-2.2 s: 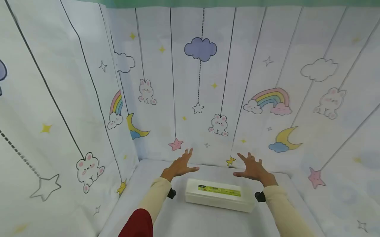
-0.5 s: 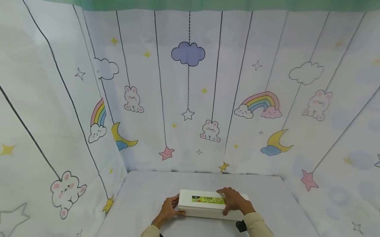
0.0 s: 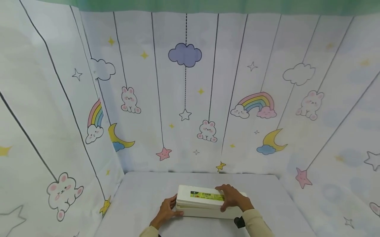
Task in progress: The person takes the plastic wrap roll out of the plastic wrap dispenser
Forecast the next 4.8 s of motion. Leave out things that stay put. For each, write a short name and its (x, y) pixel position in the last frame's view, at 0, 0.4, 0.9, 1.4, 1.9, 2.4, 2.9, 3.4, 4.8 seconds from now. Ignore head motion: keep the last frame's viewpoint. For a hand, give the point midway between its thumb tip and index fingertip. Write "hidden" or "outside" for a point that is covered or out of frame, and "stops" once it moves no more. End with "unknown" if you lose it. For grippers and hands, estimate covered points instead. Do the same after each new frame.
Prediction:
white dispenser lid with green label: (212, 196) (217, 193) (226, 190) (236, 189) (245, 190) (252, 191) (259, 192) (267, 193) (276, 201)
right hand: (219, 201) (224, 198) (234, 195) (243, 195) (252, 196) (257, 198) (266, 198) (272, 201) (282, 211)

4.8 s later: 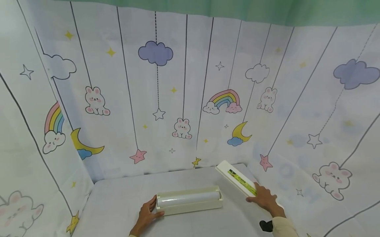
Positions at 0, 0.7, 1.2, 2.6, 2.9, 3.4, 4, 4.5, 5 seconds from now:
white dispenser lid with green label: (246, 186) (249, 191) (249, 195) (250, 205) (250, 205) (250, 208) (248, 209) (247, 209) (243, 205)
right hand: (252, 193) (255, 200) (255, 204) (256, 215) (255, 215) (255, 219) (254, 221) (253, 221) (254, 215)

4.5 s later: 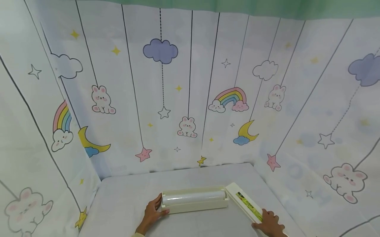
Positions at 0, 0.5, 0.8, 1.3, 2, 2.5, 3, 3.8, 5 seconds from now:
white dispenser lid with green label: (254, 210) (239, 200) stops
plastic wrap roll: (194, 197) (194, 197) (194, 197) (194, 197) (194, 197) (194, 197) (194, 197) (193, 199) (195, 186)
right hand: (260, 222) (261, 216) (257, 199) (245, 179) (230, 172) (220, 184) (215, 196) (211, 200) (213, 189)

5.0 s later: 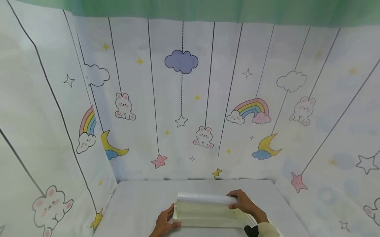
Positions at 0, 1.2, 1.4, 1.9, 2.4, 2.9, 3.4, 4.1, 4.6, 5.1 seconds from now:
plastic wrap roll: (208, 199) (209, 188) (209, 186) (209, 185) (210, 184) (209, 184) (208, 185) (207, 188) stops
right hand: (228, 204) (229, 193) (229, 192) (229, 189) (229, 188) (228, 187) (227, 188) (226, 191) stops

